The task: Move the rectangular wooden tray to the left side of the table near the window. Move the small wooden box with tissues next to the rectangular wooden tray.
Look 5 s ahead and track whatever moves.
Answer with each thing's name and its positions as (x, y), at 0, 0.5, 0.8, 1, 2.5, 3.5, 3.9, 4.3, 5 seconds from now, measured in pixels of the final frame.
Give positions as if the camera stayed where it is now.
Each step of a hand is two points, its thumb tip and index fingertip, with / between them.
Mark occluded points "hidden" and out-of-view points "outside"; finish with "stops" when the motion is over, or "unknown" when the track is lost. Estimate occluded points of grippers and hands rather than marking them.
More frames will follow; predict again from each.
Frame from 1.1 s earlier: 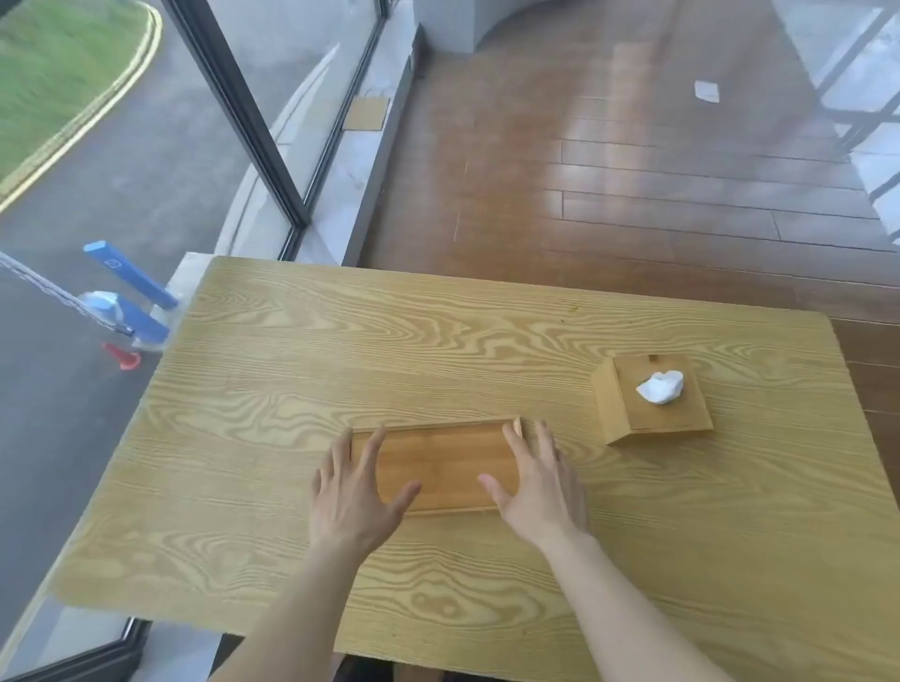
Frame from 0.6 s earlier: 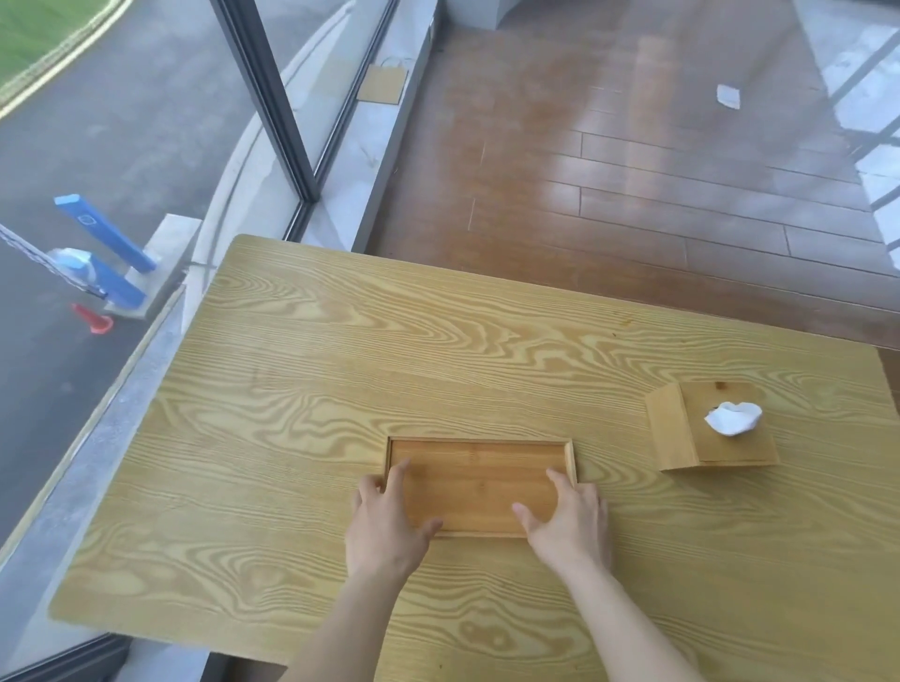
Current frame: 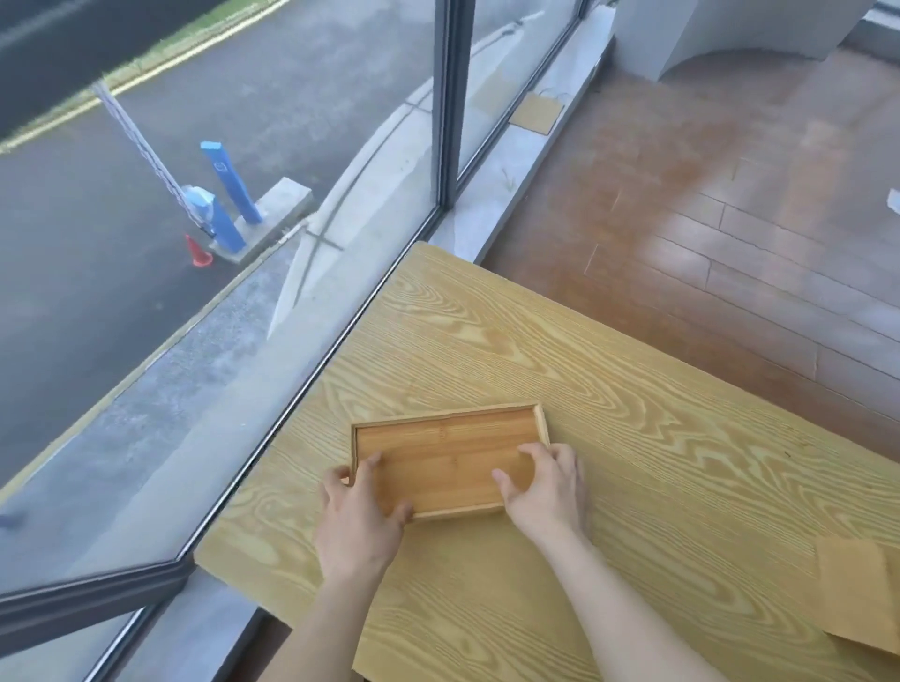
rectangular wooden tray: (450, 461) (360, 421) (341, 423) (347, 417) (347, 401) (377, 381) stops
left hand: (412, 502)/(379, 452) (354, 486)/(307, 459) (350, 480)/(300, 464) (354, 476)/(311, 465) (365, 451)/(336, 414) (625, 462)/(597, 365) outside/(853, 473) outside outside/(865, 561)
right hand: (497, 469)/(521, 449) (391, 393)/(408, 366) (370, 393)/(382, 357) (380, 430)/(389, 379) (377, 414)/(395, 367) (679, 480)/(747, 427) outside outside outside

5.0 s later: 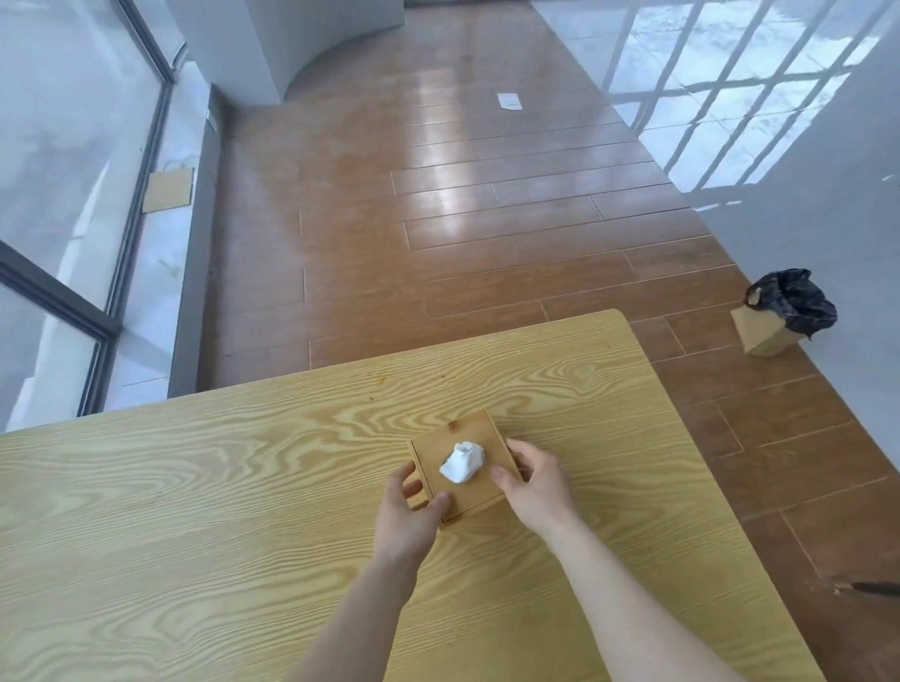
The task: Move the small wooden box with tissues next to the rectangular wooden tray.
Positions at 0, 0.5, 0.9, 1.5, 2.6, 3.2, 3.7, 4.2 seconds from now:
small wooden tissue box: (464, 467) (406, 480) (206, 499) outside outside outside outside outside
left hand: (448, 494)/(414, 463) (380, 506)/(353, 469) (155, 535)/(149, 489) outside outside outside outside outside
right hand: (490, 473)/(498, 445) (433, 491)/(442, 464) (225, 511)/(243, 484) outside outside outside outside outside

